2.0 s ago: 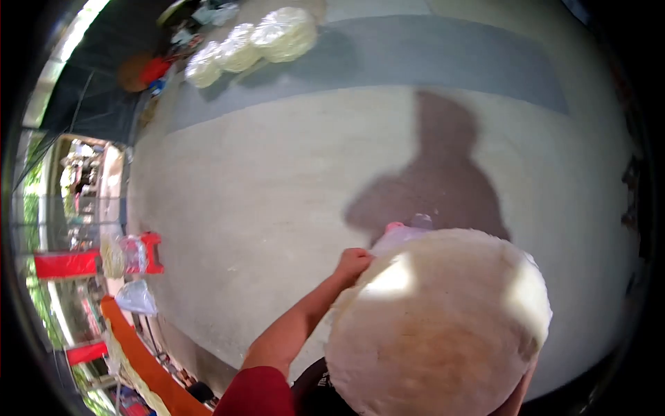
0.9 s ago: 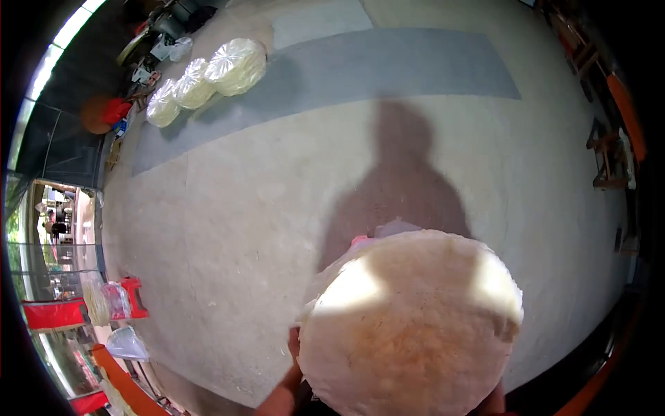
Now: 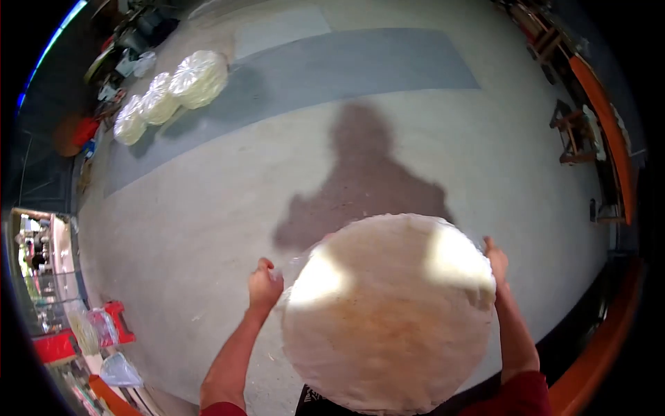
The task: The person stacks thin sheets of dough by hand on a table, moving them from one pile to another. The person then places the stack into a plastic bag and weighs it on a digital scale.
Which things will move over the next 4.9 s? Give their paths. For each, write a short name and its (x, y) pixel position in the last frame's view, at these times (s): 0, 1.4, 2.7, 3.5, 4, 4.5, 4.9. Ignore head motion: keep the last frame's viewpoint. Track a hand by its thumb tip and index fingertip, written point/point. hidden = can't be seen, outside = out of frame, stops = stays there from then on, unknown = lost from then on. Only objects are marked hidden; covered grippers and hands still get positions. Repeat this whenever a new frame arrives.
stack of round dough sheets: (389, 312) (389, 312) (412, 357) (397, 356) (398, 356) (399, 330) (385, 349)
clear plastic bag: (291, 270) (428, 414) outside hidden outside outside outside
left hand: (283, 273)/(275, 270) outside outside outside outside outside outside
right hand: (483, 250)/(484, 243) (551, 374)/(540, 394) unknown

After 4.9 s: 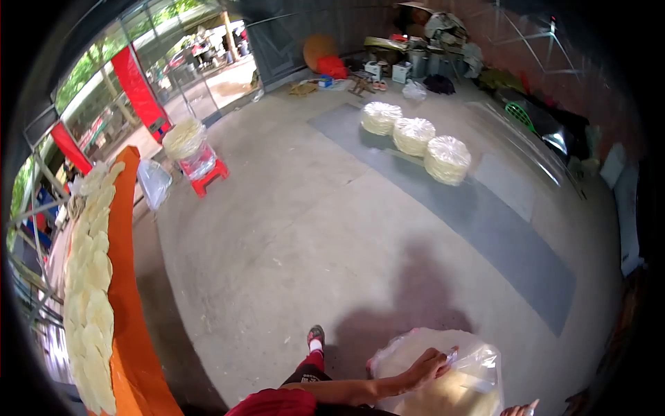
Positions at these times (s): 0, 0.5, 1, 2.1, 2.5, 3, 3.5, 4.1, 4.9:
stack of round dough sheets: (447, 390) (304, 237) (237, 137) (233, 83) (223, 82) (198, 85) (168, 99) (157, 115) (161, 125)
clear plastic bag: (442, 374) (270, 207) (220, 110) (221, 70) (211, 73) (187, 75) (160, 85) (151, 100) (154, 109)
left hand: (448, 354)/(432, 372) (263, 188)/(262, 206) (193, 119)/(195, 124) (209, 74)/(210, 75) (203, 72)/(203, 74) (179, 80)/(181, 80) (155, 89)/(157, 90) (143, 104)/(147, 103) (150, 104)/(146, 104)
right hand: (541, 398)/outside (394, 189)/(380, 217) (268, 83)/(266, 89) (243, 53)/(243, 56) (232, 54)/(233, 56) (200, 60)/(202, 62) (167, 76)/(170, 76) (150, 100)/(149, 99) (160, 99)/(157, 99)

